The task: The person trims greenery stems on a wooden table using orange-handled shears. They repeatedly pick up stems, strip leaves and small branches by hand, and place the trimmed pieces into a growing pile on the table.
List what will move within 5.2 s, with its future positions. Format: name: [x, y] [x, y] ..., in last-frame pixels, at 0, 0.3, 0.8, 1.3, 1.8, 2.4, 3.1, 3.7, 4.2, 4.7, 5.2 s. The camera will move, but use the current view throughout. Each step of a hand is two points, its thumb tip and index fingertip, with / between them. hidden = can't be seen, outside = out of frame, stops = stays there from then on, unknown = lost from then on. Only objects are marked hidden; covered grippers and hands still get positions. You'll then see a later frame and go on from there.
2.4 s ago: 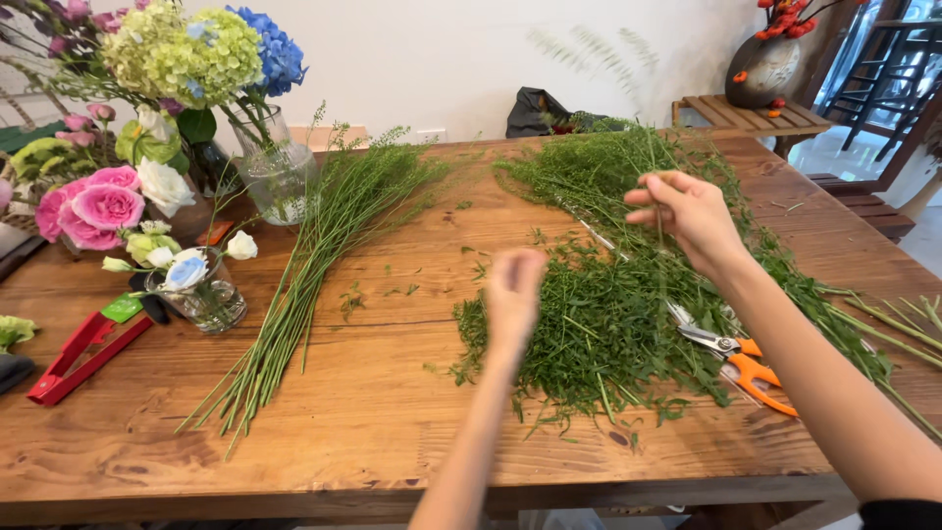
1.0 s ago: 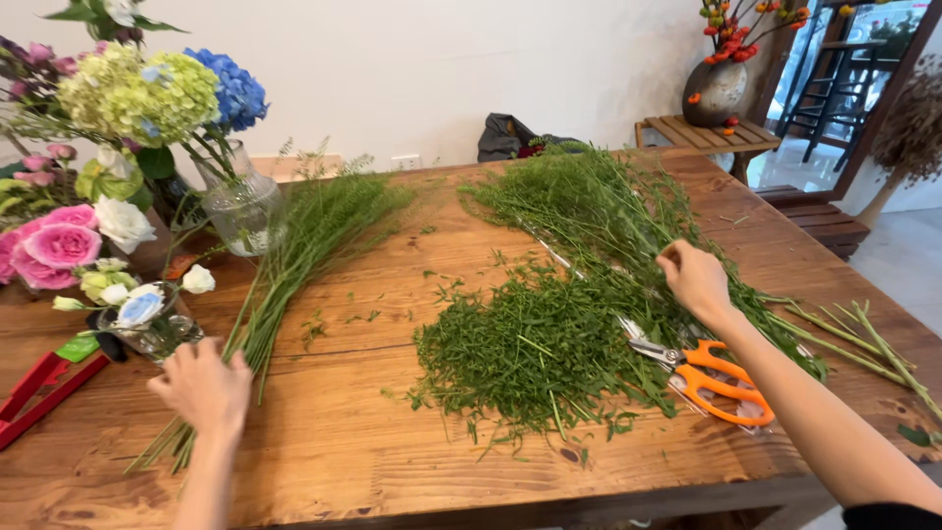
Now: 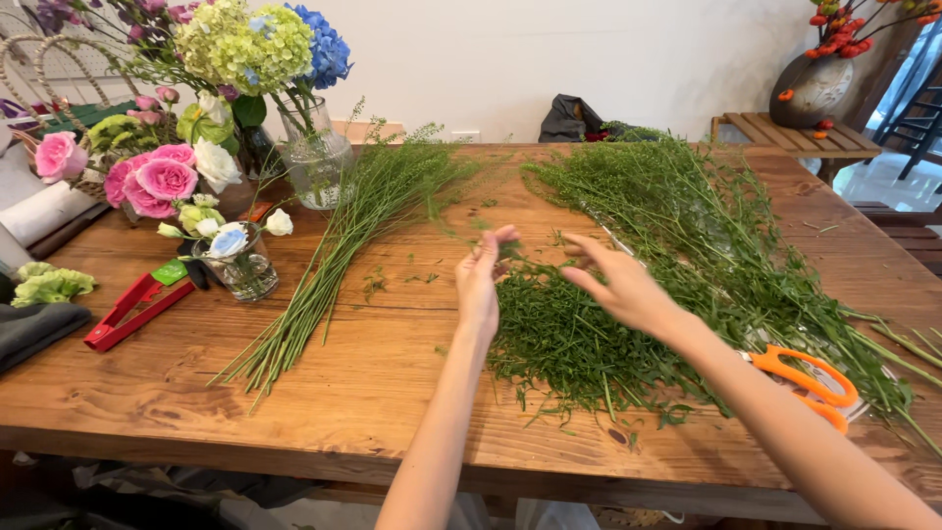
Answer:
thin leafy green sprig: [503, 256] [506, 259] [525, 269] [402, 247] [495, 231] [518, 194] [513, 127] [494, 207] [527, 249] [525, 258] [521, 281]
left hand: [488, 231]/[513, 229] [494, 236]/[518, 233] [499, 235]/[535, 246] [358, 224]/[398, 221] [444, 184]/[488, 167] [511, 175]/[525, 185] [485, 91]/[521, 86] [475, 189]/[482, 177] [530, 229]/[532, 214] [513, 249]/[531, 246] [491, 261]/[504, 259]
right hand: [563, 271]/[562, 237] [508, 262]/[512, 273] [548, 279]/[560, 285] [696, 303]/[685, 313] [611, 204]/[602, 203] [523, 188]/[518, 201] [562, 179]/[544, 176] [633, 242]/[623, 234] [526, 259]/[529, 276] [522, 264]/[523, 268] [537, 291]/[534, 290]

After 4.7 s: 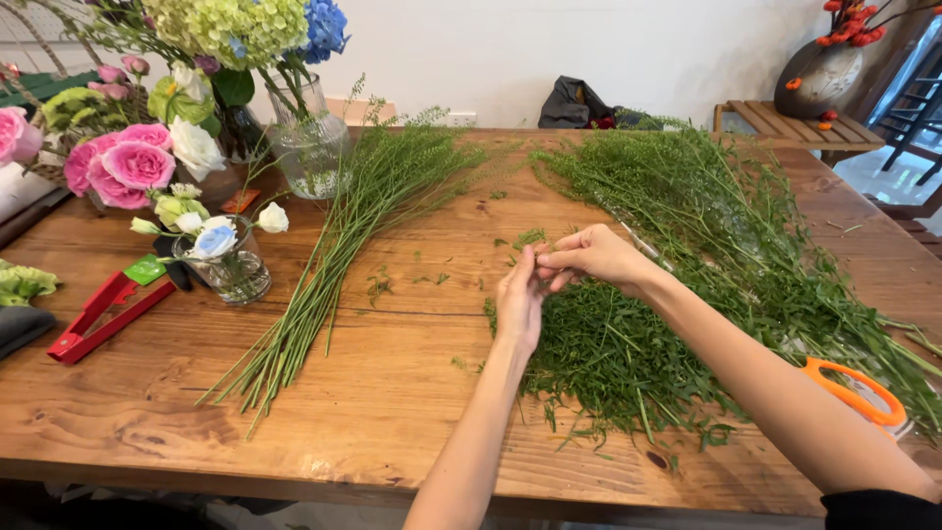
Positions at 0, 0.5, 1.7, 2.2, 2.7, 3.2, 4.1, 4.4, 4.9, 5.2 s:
thin leafy green sprig: [542, 256] [536, 280] [572, 286] [586, 272] [592, 264] [500, 246] [342, 214] [306, 246] [321, 246] hidden
left hand: [529, 247]/[547, 242] [502, 258]/[515, 255] [530, 267]/[540, 274] [552, 253]/[568, 277] [593, 244]/[589, 275] [498, 239]/[512, 248] [341, 227]/[342, 224] [291, 273]/[280, 250] [327, 269]/[317, 246] [336, 265]/[335, 249]
right hand: [540, 263]/[540, 268] [556, 292]/[550, 291] [614, 288]/[603, 290] [619, 272]/[611, 272] [609, 268]/[605, 272] [617, 263]/[614, 269] [767, 249]/[765, 238] [719, 269]/[728, 256] [686, 266]/[691, 256] [715, 265]/[718, 267]

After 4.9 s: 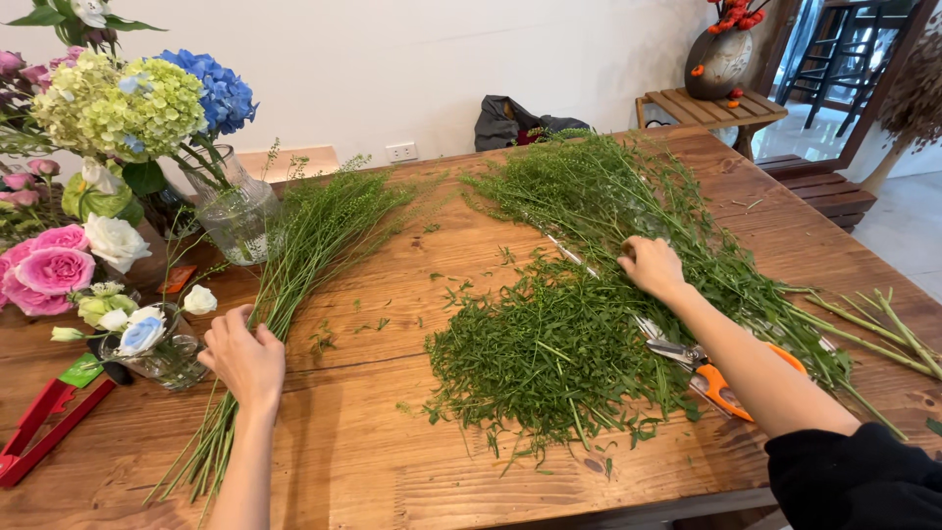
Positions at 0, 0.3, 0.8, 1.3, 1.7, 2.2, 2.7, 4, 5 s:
long branching green stem: hidden [675, 254] [704, 224] [643, 224] [665, 182] [557, 222] [523, 229] [587, 269] [556, 327]
left hand: [263, 333]/[249, 312] [272, 328]/[268, 313] [340, 291]/[342, 279] [386, 294]/[393, 286] [526, 248]/[530, 242] [548, 191]/[559, 197] [496, 194]/[518, 194] [565, 229]/[586, 236] [464, 276]/[481, 276]
right hand: [619, 262]/[622, 251] [646, 255]/[649, 256] [696, 233]/[689, 238] [637, 219]/[631, 226] [677, 192]/[662, 207] [578, 227]/[565, 216] [524, 246]/[527, 249] [617, 293]/[603, 273] [498, 310]/[493, 308]

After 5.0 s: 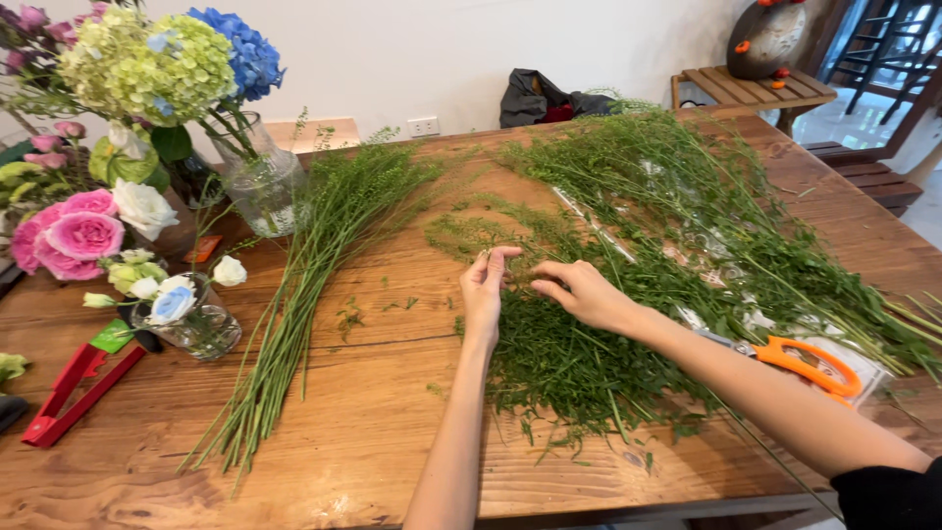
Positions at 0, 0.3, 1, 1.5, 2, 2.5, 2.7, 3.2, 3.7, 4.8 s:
long branching green stem: [592, 305] [591, 311] [632, 284] [592, 273] [567, 290] [565, 298] [576, 294] [569, 306] [569, 308] [585, 307]
left hand: [498, 250]/[515, 250] [501, 255]/[522, 266] [491, 250]/[511, 261] [488, 237]/[499, 231] [447, 229]/[473, 219] [426, 243]/[449, 244] [472, 248]/[471, 222] [488, 250]/[489, 238] [487, 248]/[502, 245] [491, 251]/[497, 251]
right hand: [533, 285]/[527, 283] [547, 295]/[559, 303] [610, 237]/[617, 227] [569, 219]/[554, 226] [484, 245]/[478, 260] [496, 264]/[495, 276] [517, 242]/[508, 255] [496, 270]/[493, 248] [504, 273]/[505, 271] [578, 306]/[580, 309]

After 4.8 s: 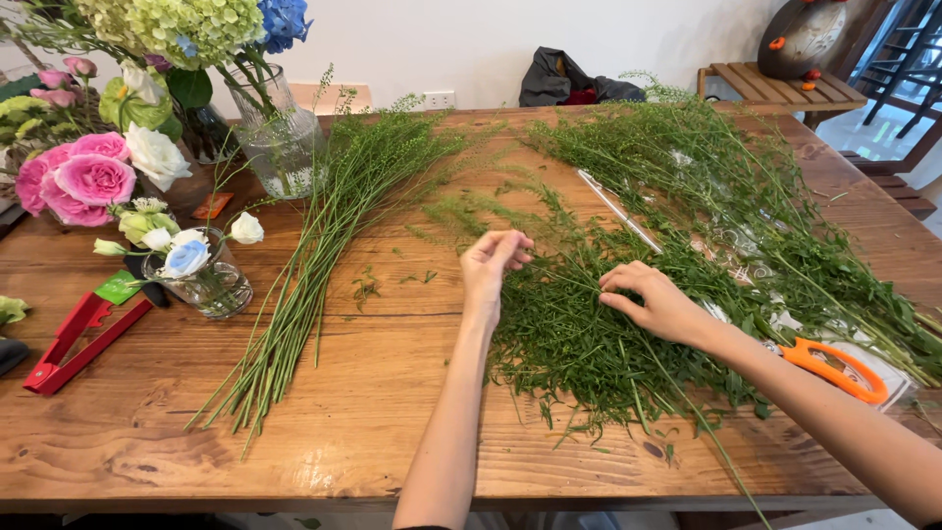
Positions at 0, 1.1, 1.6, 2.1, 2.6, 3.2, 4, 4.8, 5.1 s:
long branching green stem: [609, 299] [674, 251] [639, 280] [604, 286] [584, 284] [578, 296] stops
left hand: [517, 233]/[523, 234] [535, 238]/[543, 261] [574, 232]/[572, 222] [545, 256]/[537, 215] [443, 214]/[467, 202] [422, 228]/[449, 224] [431, 212]/[460, 197] [421, 219]/[449, 216] [428, 219]/[456, 213]
right hand: [602, 297]/[602, 301] [677, 235]/[664, 236] [651, 291]/[637, 276] [580, 260]/[571, 205] [511, 236]/[497, 242] [503, 263]/[499, 279] [489, 289]/[485, 249] [502, 259]/[504, 256] [539, 230]/[533, 223]

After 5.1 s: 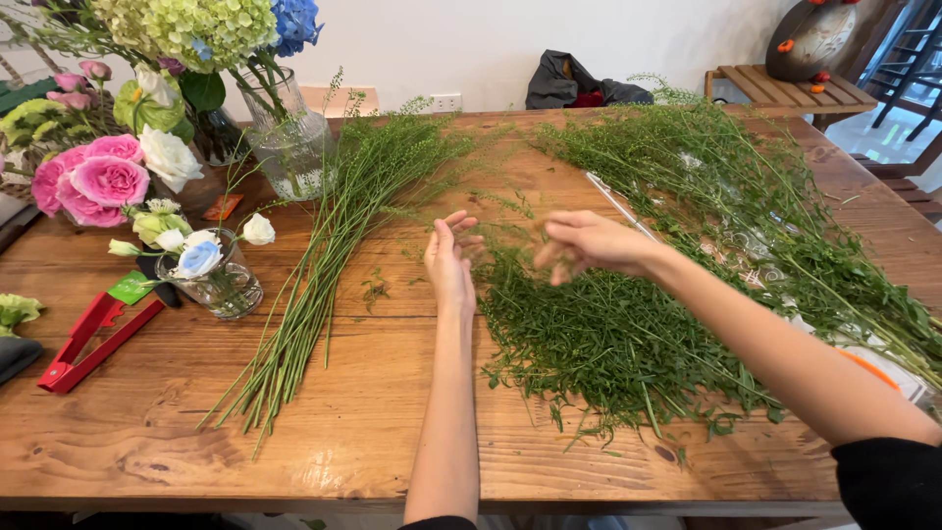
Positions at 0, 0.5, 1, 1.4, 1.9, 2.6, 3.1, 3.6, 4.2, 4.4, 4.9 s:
long branching green stem: [592, 294] [594, 296] [594, 289] [595, 297] [589, 291] [603, 294] [626, 293] [608, 324] [600, 321] [597, 327] [602, 330]
left hand: [437, 219]/[465, 214] [532, 250]/[512, 220] [455, 236]/[435, 227] [523, 236]/[533, 249] [458, 222]/[473, 234] [571, 255]/[573, 257] [577, 253]/[579, 240] [500, 219]/[518, 215] [501, 221]/[521, 227] [477, 220]/[506, 228] [553, 239]/[565, 245]
right hand: [547, 231]/[541, 223] [560, 277]/[547, 252] [573, 279]/[566, 272] [567, 278]/[548, 231] [568, 247]/[570, 257] [644, 197]/[645, 190] [607, 248]/[601, 240] [557, 283]/[545, 285] [512, 249]/[504, 252] [533, 266]/[526, 280] [550, 258]/[542, 266]

